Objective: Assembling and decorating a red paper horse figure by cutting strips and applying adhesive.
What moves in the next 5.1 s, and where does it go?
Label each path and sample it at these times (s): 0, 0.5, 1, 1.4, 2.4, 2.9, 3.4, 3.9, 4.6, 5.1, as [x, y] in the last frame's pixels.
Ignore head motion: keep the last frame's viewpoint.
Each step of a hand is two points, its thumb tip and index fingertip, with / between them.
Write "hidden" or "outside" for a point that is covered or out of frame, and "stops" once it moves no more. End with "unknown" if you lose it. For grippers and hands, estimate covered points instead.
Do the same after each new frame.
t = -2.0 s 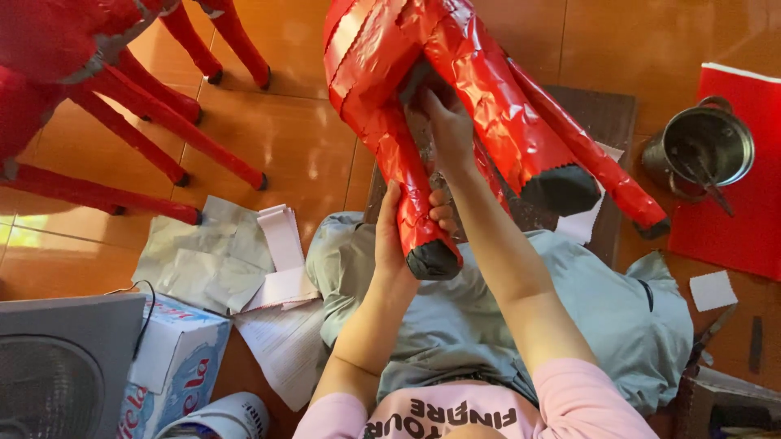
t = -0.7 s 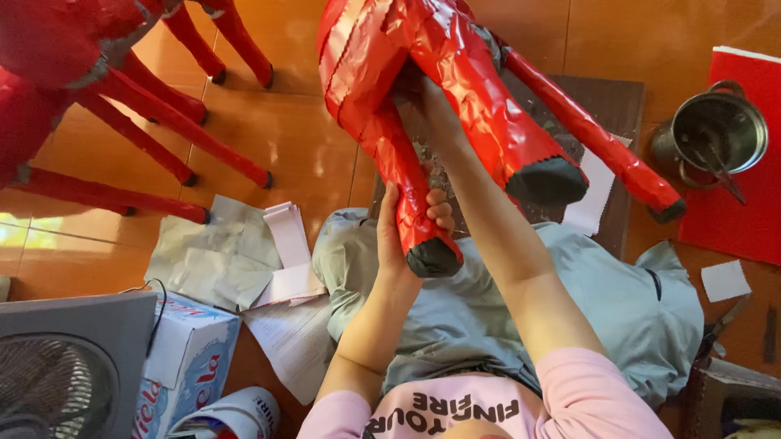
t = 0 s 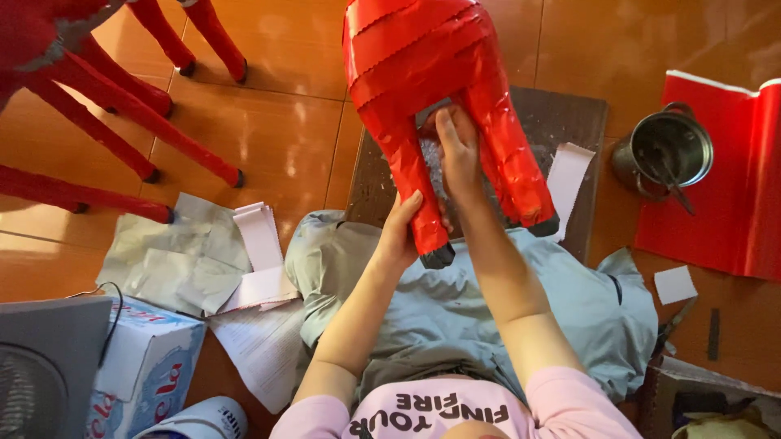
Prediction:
red paper horse figure: [421, 67] [415, 66] [419, 57] [411, 53] [421, 66] [448, 44] [530, 55] [545, 78] [540, 71] [541, 71]
left hand: [417, 193]/[424, 184] [413, 199]/[421, 189] [417, 192]/[429, 184] [417, 196]/[422, 184] [415, 207]/[393, 187] [430, 212]/[421, 191] [398, 181]/[373, 154] [396, 195]/[386, 180] [405, 196]/[392, 185] [407, 195]/[394, 184]
right hand: [443, 111]/[432, 121] [462, 114]/[437, 126] [459, 227]/[453, 201] [453, 244]/[458, 201] [445, 245]/[455, 191] [447, 253]/[454, 194] [524, 266]/[533, 228] [511, 199]/[522, 189] [517, 199]/[529, 187] [527, 220]/[532, 223]

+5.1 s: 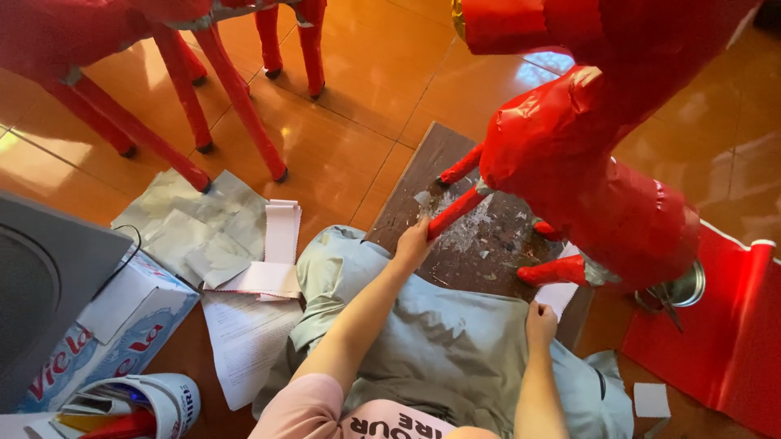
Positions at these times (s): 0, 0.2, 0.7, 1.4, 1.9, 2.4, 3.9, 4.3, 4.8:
red paper horse figure: [592, 171] [590, 169] [570, 175] [583, 186] [583, 186] [583, 186] [583, 186] [576, 178] [595, 169]
left hand: [439, 237]/[431, 224] [439, 238]/[432, 223] [424, 265]/[414, 250] [636, 407]/[690, 386] outside outside [430, 224]/[429, 211] [486, 199]/[489, 164] [509, 201]/[517, 179]
right hand: [533, 298]/[535, 303] [537, 299]/[537, 304] [530, 306]/[530, 313] [526, 298]/[524, 302] [526, 296]/[525, 300] [529, 299]/[528, 303] [528, 298]/[527, 303] [504, 288]/[508, 287] [478, 262]/[490, 252]

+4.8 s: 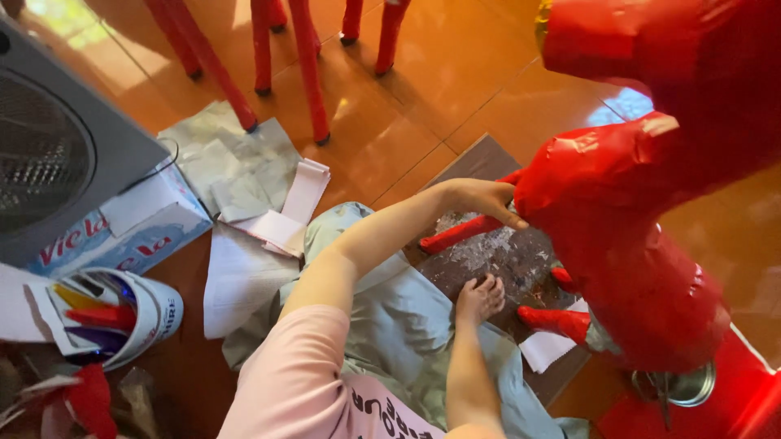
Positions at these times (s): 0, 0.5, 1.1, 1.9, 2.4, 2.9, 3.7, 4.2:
red paper horse figure: [622, 226] [625, 222] [566, 72] [533, 13] [467, 43] [428, 60] hidden hidden
left hand: [523, 228]/[541, 209] [542, 241]/[557, 233] [514, 142]/[515, 134] [504, 67]/[499, 51] unknown
right hand: [473, 278]/[488, 272] [476, 277]/[491, 272] [478, 294]/[492, 290] [482, 298]/[497, 294] [479, 296]/[493, 291] [479, 290]/[493, 285] [456, 281]/[472, 274] [517, 348]/[529, 361]

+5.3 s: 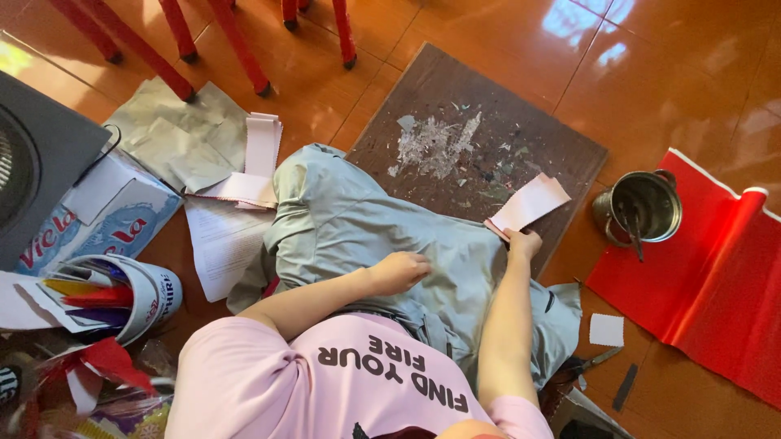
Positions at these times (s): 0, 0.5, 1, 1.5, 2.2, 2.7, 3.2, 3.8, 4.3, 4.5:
red paper strips with pale backing and zigzag edges: [528, 204] [467, 199] [395, 224] [413, 238] [413, 229] [412, 236] [426, 204] [419, 215] [413, 216] [413, 217]
left hand: [426, 276]/[423, 275] [428, 242]/[433, 240] [393, 198]/[415, 197] [422, 231]/[426, 224] [417, 224]/[418, 211] [417, 221]/[424, 214] [408, 213]/[416, 203] stops
right hand: [504, 226]/[519, 226] [473, 209]/[475, 194] [415, 272]/[413, 270] [434, 229]/[433, 224] [438, 230]/[438, 220] [446, 228]/[444, 217] [448, 225]/[448, 212] [447, 221]/[444, 210] stops

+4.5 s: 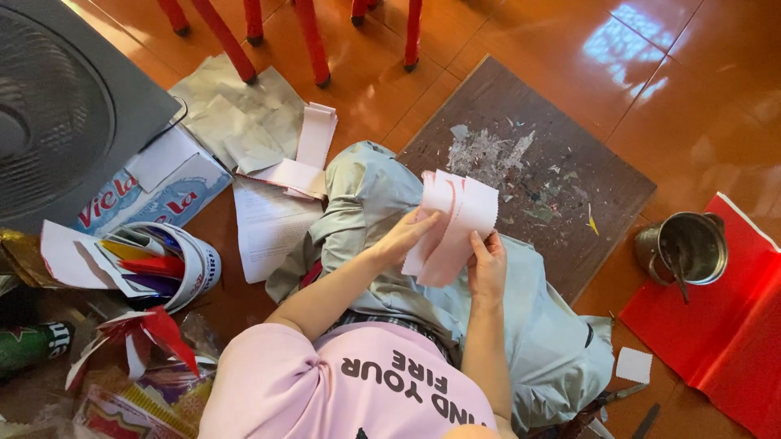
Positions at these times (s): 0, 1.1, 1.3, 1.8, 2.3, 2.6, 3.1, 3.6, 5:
red paper strips with pale backing and zigzag edges: [451, 226] [470, 243] [472, 235] [466, 239] [448, 234] [455, 257] [479, 250] [491, 229] [476, 240]
pale pink paper strip: hidden [316, 221] [287, 219] [230, 242] [262, 237] stops
left hand: [437, 216]/[449, 210] [323, 212]/[308, 184] [288, 214]/[275, 189] [233, 258]/[219, 255] [448, 226]/[461, 220] [463, 247]/[470, 249] [419, 259]/[426, 253] [428, 207]/[432, 200] [417, 212]/[412, 209]
right hand: [476, 232]/[475, 219] [478, 243]/[486, 226] [478, 242]/[485, 224] [471, 246]/[483, 230] [447, 263]/[463, 242] [485, 262]/[522, 226] [538, 248]/[531, 250] [554, 252]/[543, 253] [532, 276]/[528, 275]

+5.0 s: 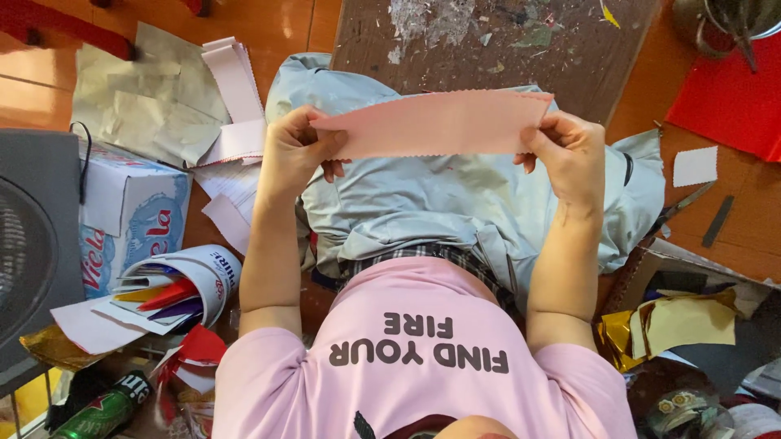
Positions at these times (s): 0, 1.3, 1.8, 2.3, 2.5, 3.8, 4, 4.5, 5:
red paper strips with pale backing and zigzag edges: [433, 124] [431, 152] [431, 179] [437, 199] [438, 196] [433, 169] [429, 171] [424, 182] [419, 180]
left hand: [344, 133]/[337, 132] [342, 155]/[332, 155] [328, 190]/[334, 192] [361, 215]/[395, 189] [442, 200]/[459, 195] [439, 142]/[451, 158] [438, 141]/[446, 159] [438, 152]/[441, 173] [437, 155]/[439, 176]
right hand: [524, 131]/[520, 129] [518, 158]/[515, 157] [531, 176]/[525, 176] [534, 172]/[520, 170] [512, 167]/[495, 169] [458, 127]/[455, 132] [455, 127]/[452, 133] [454, 125]/[450, 129] [523, 99]/[518, 104]

